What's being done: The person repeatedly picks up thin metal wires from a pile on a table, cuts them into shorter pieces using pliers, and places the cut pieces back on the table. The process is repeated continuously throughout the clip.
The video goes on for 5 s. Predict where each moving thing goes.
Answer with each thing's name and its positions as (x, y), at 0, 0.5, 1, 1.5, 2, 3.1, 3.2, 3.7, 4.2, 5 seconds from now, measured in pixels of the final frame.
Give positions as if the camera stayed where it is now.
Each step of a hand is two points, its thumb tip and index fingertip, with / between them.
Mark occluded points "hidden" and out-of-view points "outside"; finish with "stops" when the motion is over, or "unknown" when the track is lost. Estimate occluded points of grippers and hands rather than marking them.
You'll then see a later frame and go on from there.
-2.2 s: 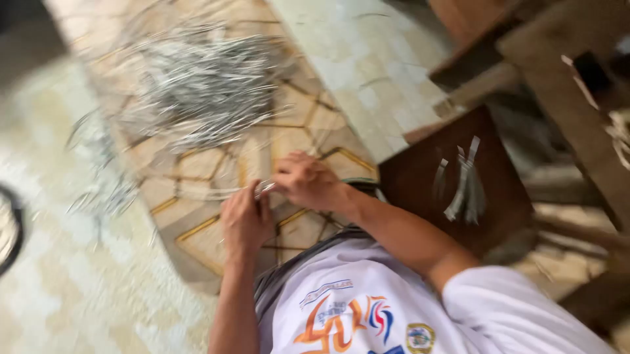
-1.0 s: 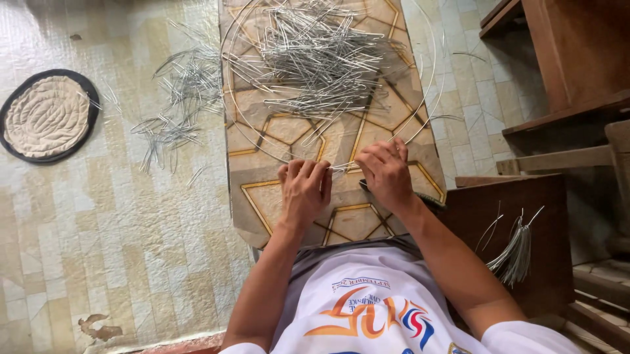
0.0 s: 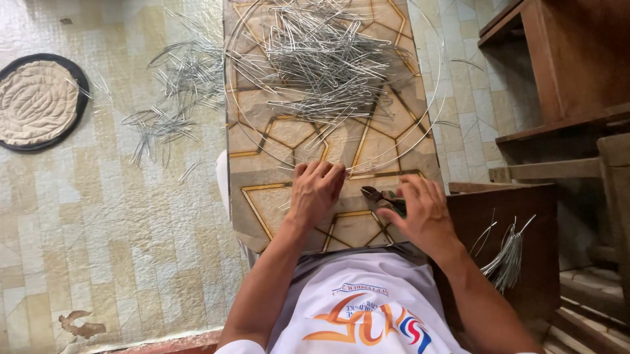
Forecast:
green-handled pliers: (394, 202) (392, 210) (374, 206) (371, 202) (371, 200) (367, 201) (366, 202) (364, 201) (371, 204) (384, 208)
right hand: (380, 210)/(399, 196) (396, 213)/(395, 212) (374, 206)/(380, 199) (369, 199)/(371, 215) (367, 202)/(375, 217) (358, 221)/(364, 213) (353, 222)/(365, 213) (350, 215)/(360, 221) (359, 220)/(365, 222) (358, 171)/(357, 156)

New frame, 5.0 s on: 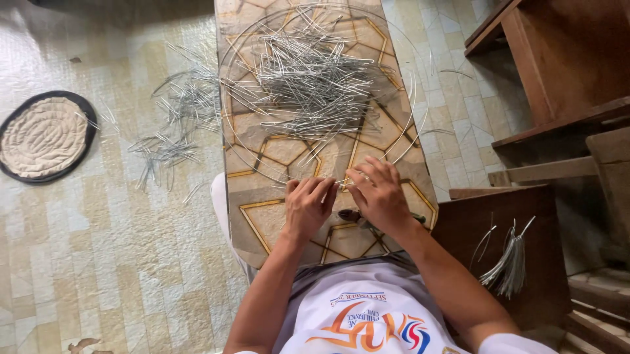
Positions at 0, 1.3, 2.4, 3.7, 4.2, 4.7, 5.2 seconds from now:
long looped metal wires: (343, 182) (340, 189) (333, 186) (330, 188) (331, 186) (330, 183) (328, 181)
left hand: (337, 183)/(338, 182) (347, 201)/(350, 190) (323, 183)/(327, 171) (315, 163)/(322, 145) (323, 184)/(325, 169) stops
right hand: (348, 186)/(345, 172) (349, 183)/(351, 178) (344, 180)/(342, 181) (343, 182)/(337, 185) (333, 185)/(335, 183) stops

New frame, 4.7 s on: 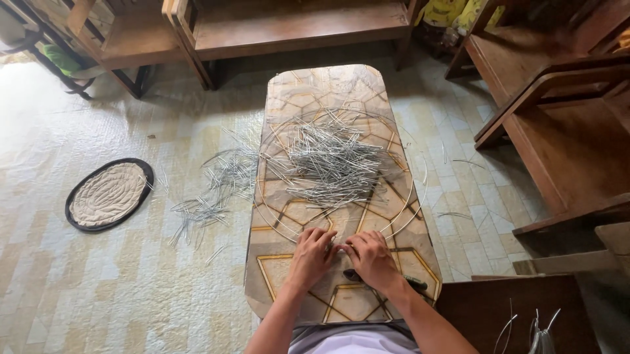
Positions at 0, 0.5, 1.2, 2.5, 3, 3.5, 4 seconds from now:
long looped metal wires: (340, 246) (338, 244) (341, 243) (344, 241) (335, 243) (337, 286) (348, 288)
left hand: (338, 247)/(337, 233) (336, 247)/(335, 232) (340, 249)/(343, 241) (338, 252)/(345, 240) (315, 226)/(316, 219) (335, 266)/(330, 270) (341, 284)/(328, 294)
right hand: (342, 248)/(346, 245) (340, 247)/(345, 245) (343, 247)/(345, 243) (345, 247)/(347, 238) (354, 240)/(355, 243) (348, 290)/(352, 288) (355, 299)/(362, 300)

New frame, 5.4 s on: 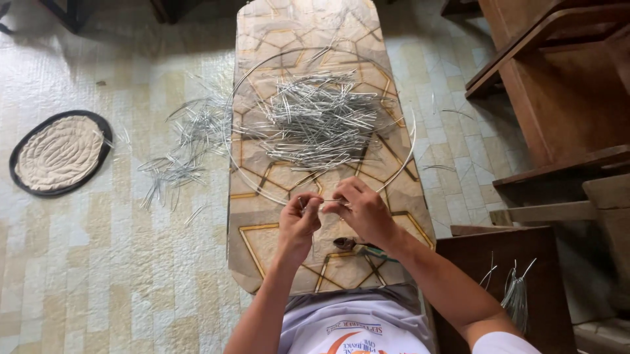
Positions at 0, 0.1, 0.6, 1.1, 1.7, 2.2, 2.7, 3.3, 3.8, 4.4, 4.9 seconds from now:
long looped metal wires: (325, 204) (332, 208) (342, 207) (338, 205) (330, 242) (329, 215) (328, 220) stops
small bunch of short wire pieces: (311, 239) (314, 237) (304, 236) (294, 231) (293, 194) (287, 177) (293, 182) (294, 188) (293, 184) (277, 191) (276, 195)
left hand: (316, 198)/(321, 198) (307, 195)/(316, 197) (290, 192)/(296, 194) (274, 182)/(280, 186) (293, 180)/(298, 183) (280, 169)/(287, 158) (288, 174)/(292, 160) (286, 176)/(292, 169) (278, 175)/(288, 172) (258, 184)/(284, 202) (257, 189)/(286, 205)
right hand: (324, 207)/(333, 198) (344, 184)/(357, 163) (419, 126)/(418, 117) (402, 174)/(405, 168) (344, 209)/(341, 206) (340, 191)/(343, 189) (331, 196)/(333, 194) (328, 197)/(331, 194) (326, 199)/(326, 197) (324, 203)/(324, 200) (322, 205)/(323, 205)

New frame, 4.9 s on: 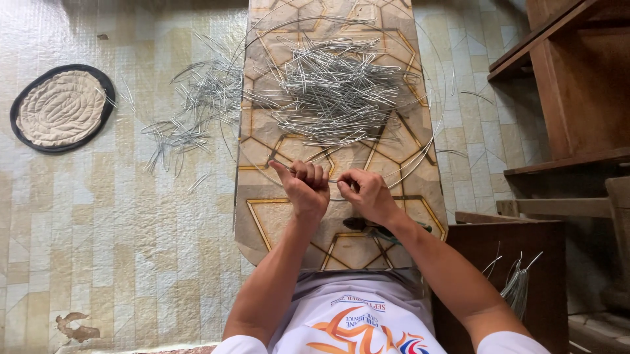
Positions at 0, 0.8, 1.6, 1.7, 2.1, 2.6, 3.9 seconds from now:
long looped metal wires: (338, 199) (392, 181) (332, 199) (332, 200) (343, 199) (345, 198) (359, 185)
small bunch of short wire pieces: (293, 171) (372, 207) (332, 213) (342, 215) (348, 215) stops
left hand: (269, 162)/(298, 182) (370, 204)/(359, 204) (323, 221)/(329, 201) (325, 224)/(328, 204) (342, 182)/(344, 176) (343, 180)/(342, 177) (350, 187)/(348, 192)
right hand: (337, 184)/(337, 184) (352, 204)/(336, 176) (343, 183)/(344, 182) (343, 183)/(344, 183) (345, 181)/(340, 177) (357, 180)/(394, 146) (355, 177)/(371, 169)

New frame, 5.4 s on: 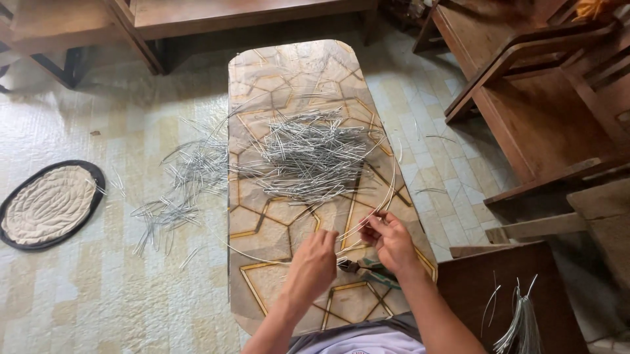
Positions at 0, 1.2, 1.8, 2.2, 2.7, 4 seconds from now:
long looped metal wires: (349, 242) (348, 240) (348, 240) (368, 234) (362, 239) (366, 242)
left hand: (326, 251)/(336, 234) (335, 245)/(325, 256) (338, 244)/(325, 252) (360, 243)/(351, 250) (342, 252)/(337, 249) (344, 254)/(333, 249)
right hand: (371, 219)/(372, 216) (368, 217)/(371, 220) (368, 220)/(371, 219) (386, 212)/(384, 211) (405, 207)/(403, 205) (397, 173)/(405, 174)

